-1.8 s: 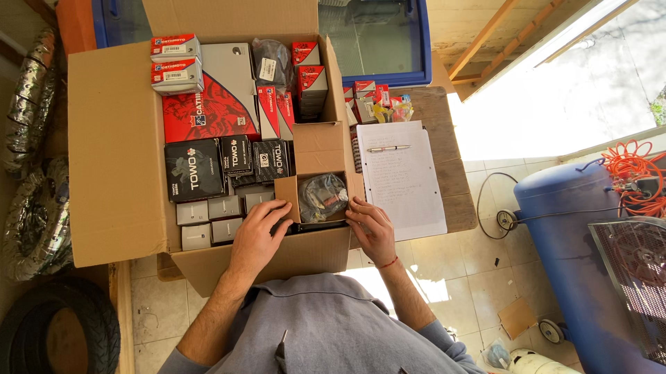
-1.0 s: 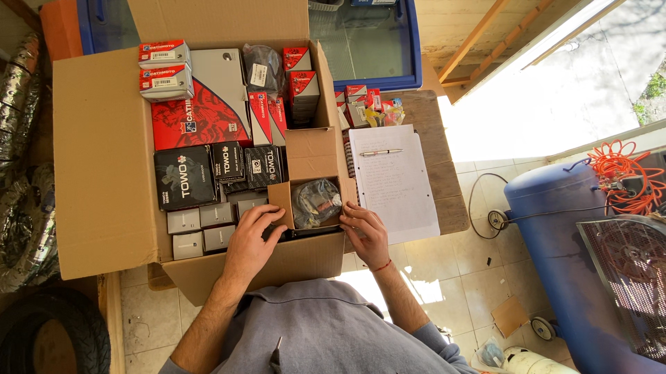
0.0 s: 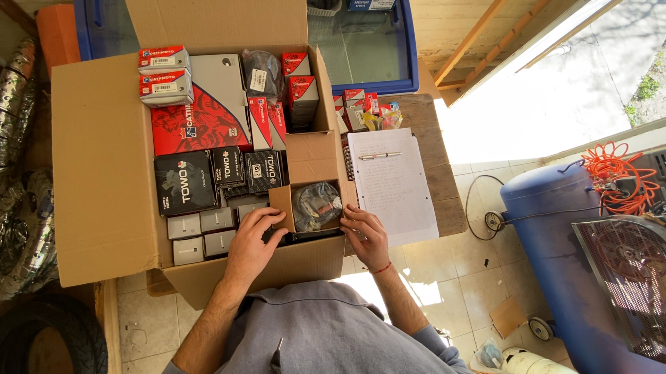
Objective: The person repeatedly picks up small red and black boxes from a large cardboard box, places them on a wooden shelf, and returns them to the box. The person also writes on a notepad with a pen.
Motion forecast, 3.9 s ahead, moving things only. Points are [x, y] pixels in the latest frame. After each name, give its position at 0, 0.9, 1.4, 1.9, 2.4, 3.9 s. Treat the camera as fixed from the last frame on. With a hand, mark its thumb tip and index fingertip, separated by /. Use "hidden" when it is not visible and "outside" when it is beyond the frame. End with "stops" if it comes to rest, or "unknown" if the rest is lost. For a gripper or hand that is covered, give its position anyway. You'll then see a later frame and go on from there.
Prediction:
left hand: [285, 229]/[284, 217] [284, 229]/[284, 215] [282, 228]/[283, 215] [283, 229]/[284, 214] [276, 225]/[276, 207] [303, 227]/[311, 211]
right hand: [340, 227]/[340, 222] [341, 227]/[339, 221] [361, 222]/[371, 205] [335, 230]/[341, 209] [328, 232]/[329, 216] [357, 220]/[346, 207]

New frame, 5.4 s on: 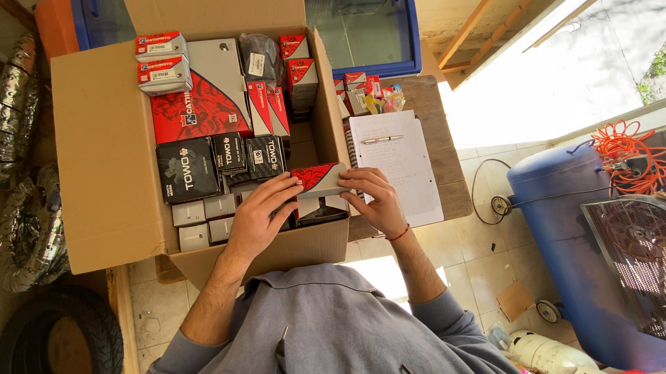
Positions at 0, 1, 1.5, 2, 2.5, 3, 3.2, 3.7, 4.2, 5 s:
red and grey Catimoto box with bagged part: [318, 191] [317, 190] [317, 191] [318, 193] [322, 193] [320, 191] [319, 190] [317, 190] [312, 168] [314, 157]
left hand: [297, 203]/[303, 186] [302, 215]/[304, 210] [301, 217]/[301, 216] [303, 219]/[302, 217] [304, 220]/[303, 218] [301, 212]/[299, 189] [302, 205]/[287, 172] [307, 195]/[292, 174] [298, 175]/[287, 155] [296, 159]/[294, 142]
right hand: [340, 194]/[338, 183] [340, 211]/[335, 206] [338, 220]/[335, 208] [337, 222]/[335, 211] [336, 221]/[339, 211] [340, 219]/[340, 196] [337, 213]/[340, 185] [337, 209]/[342, 182] [329, 193]/[340, 156] [325, 190]/[317, 143]

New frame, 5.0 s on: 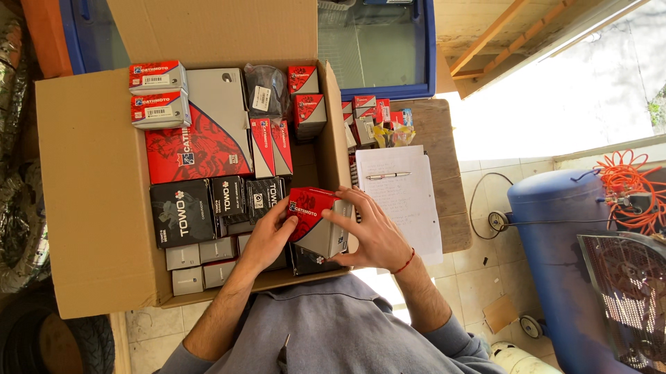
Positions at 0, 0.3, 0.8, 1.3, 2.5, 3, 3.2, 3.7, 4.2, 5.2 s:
red and grey Catimoto box with bagged part: [318, 220] [321, 201] [316, 164] [310, 172] [307, 149] [308, 158] stops
left hand: [300, 217]/[297, 193] [291, 202]/[289, 181] [280, 198]/[288, 188] [279, 207]/[278, 193] [281, 213]/[280, 197] [282, 210]/[281, 196] [285, 211]/[284, 197] [302, 243]/[306, 227] [303, 251]/[309, 229] [316, 248]/[308, 226]
right hand: [328, 258]/[323, 213] [332, 237]/[321, 198] [323, 195]/[305, 156] [319, 189]/[303, 159] [304, 165]/[309, 158] [318, 196]/[317, 187] [329, 214]/[326, 206] [334, 251]/[335, 237] [328, 263]/[331, 247] [350, 261]/[349, 252]

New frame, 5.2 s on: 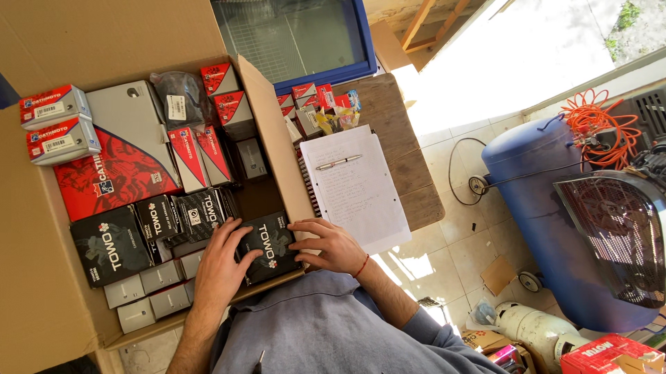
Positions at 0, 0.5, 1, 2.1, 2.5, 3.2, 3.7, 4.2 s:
left hand: [261, 251]/[250, 230] [267, 251]/[252, 228] [267, 252]/[256, 227] [176, 349]/[164, 334] outside outside outside outside
right hand: [293, 257]/[291, 248] [302, 252]/[295, 241] [301, 253]/[295, 241] [232, 337]/[219, 331] [193, 354]/[184, 342] outside outside outside

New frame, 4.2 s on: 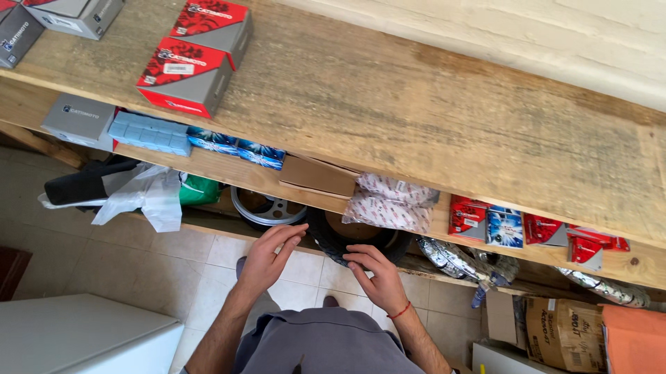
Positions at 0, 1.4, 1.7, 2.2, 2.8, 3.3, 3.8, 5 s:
red and grey Catimoto box with side barcode: [75, 14] [75, 14] [75, 14] [75, 14] [75, 14] [79, 6] [81, 21] [75, 56]
left hand: [296, 239]/[306, 226] [151, 119]/[145, 93] [97, 95]/[100, 81] outside/[3, 71] outside outside outside [11, 64]/[7, 24]
right hand: [351, 264]/[343, 259] [198, 135]/[187, 125] [155, 121]/[149, 119] [73, 94]/[58, 84] [48, 35]/[43, 17] [51, 18]/[50, 10] [54, 27]/[57, 29] [44, 68]/[74, 41]

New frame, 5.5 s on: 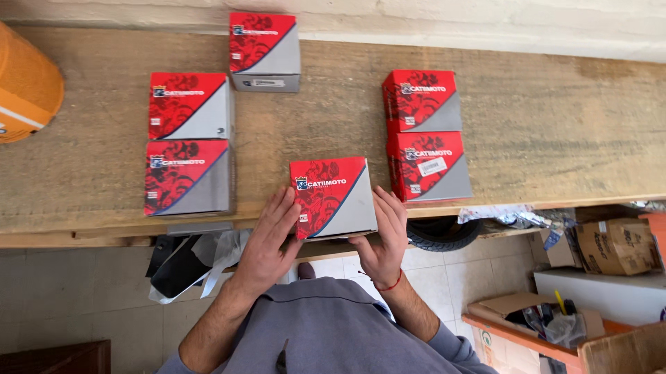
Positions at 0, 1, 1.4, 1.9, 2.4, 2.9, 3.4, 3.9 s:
red and grey Catimoto box with side barcode: [333, 198] [399, 274] [464, 297] [588, 360] outside outside outside outside
left hand: [309, 234]/[302, 205] [374, 295]/[383, 239] [446, 315]/[462, 263] [582, 364]/[606, 330] outside outside outside outside
right hand: [345, 241]/[367, 199] [419, 283]/[438, 265] [477, 311]/[504, 293] outside/[613, 372] outside outside outside outside

